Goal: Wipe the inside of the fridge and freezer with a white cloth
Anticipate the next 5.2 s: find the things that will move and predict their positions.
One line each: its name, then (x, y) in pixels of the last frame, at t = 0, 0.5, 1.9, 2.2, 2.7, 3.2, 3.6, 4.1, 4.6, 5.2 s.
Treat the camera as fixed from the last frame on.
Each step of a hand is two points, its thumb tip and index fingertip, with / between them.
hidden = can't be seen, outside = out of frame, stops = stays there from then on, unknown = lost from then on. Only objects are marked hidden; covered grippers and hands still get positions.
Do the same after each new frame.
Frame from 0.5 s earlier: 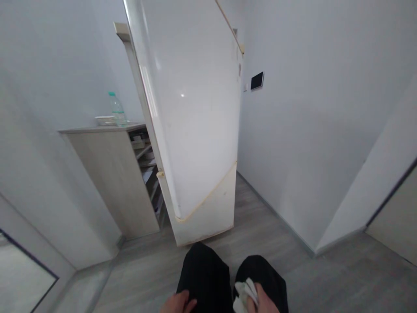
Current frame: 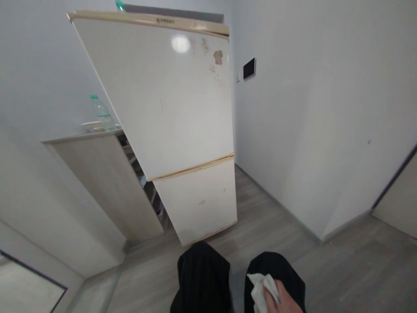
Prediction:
white cloth: (240, 284) (230, 275) (168, 208) (176, 219) (260, 257) (236, 255) (204, 244) (191, 249) (195, 243) (215, 240)
freezer door with ribbed cream lining: (201, 200) (201, 200) (193, 210) (199, 216) (248, 225) (287, 210) stops

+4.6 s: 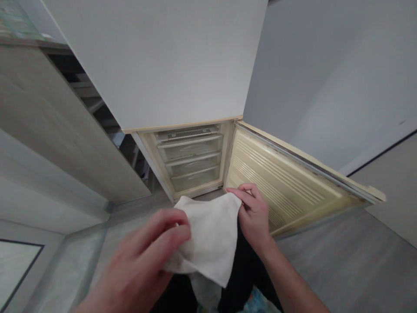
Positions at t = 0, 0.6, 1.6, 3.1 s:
white cloth: (207, 235) (227, 223) (203, 248) (207, 182)
left hand: (181, 248)/(191, 241) (193, 232)/(200, 218) (187, 275)/(186, 260) (203, 173)/(204, 175)
right hand: (236, 197)/(226, 191) (235, 194)/(229, 191) (218, 242)/(213, 224) (205, 172)/(201, 178)

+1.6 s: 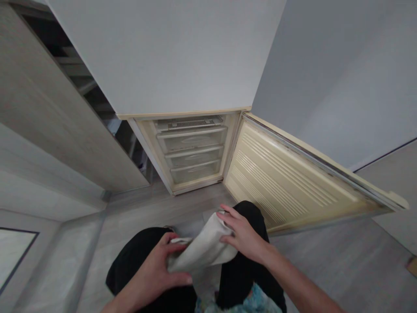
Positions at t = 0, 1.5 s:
white cloth: (205, 245) (210, 176)
left hand: (188, 273)/(187, 256) (206, 167)/(206, 169)
right hand: (220, 240)/(215, 221) (209, 166)/(203, 172)

